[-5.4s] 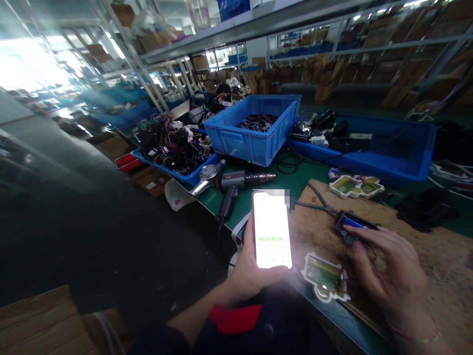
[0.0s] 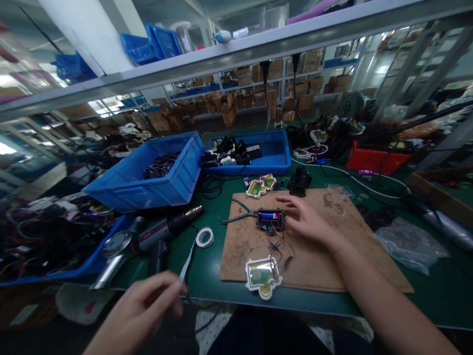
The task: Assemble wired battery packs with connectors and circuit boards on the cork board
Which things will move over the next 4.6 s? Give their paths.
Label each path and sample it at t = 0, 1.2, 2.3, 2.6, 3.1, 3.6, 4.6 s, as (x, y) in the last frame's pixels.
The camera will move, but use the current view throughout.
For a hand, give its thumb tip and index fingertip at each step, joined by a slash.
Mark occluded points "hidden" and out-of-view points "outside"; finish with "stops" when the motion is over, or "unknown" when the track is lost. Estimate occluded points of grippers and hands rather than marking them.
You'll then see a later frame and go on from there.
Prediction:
right hand: (286, 214)/(277, 198) (280, 217)/(276, 205) (274, 216)/(274, 208) stops

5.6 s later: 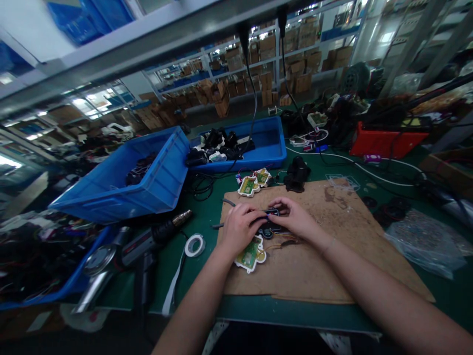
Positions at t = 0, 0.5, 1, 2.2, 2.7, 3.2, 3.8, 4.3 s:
left hand: (265, 220)/(266, 215) (266, 219)/(265, 218) (261, 221)/(265, 218) (283, 251)/(280, 234) (289, 251)/(286, 251) (262, 236)/(269, 231) (255, 216)/(258, 216) (262, 221)/(266, 223)
right hand: (269, 216)/(269, 207) (269, 217)/(269, 209) (268, 218)/(268, 210) (265, 219)/(267, 212) (265, 218)/(267, 212) (267, 218)/(267, 210) (268, 219)/(263, 220) (270, 220)/(265, 221)

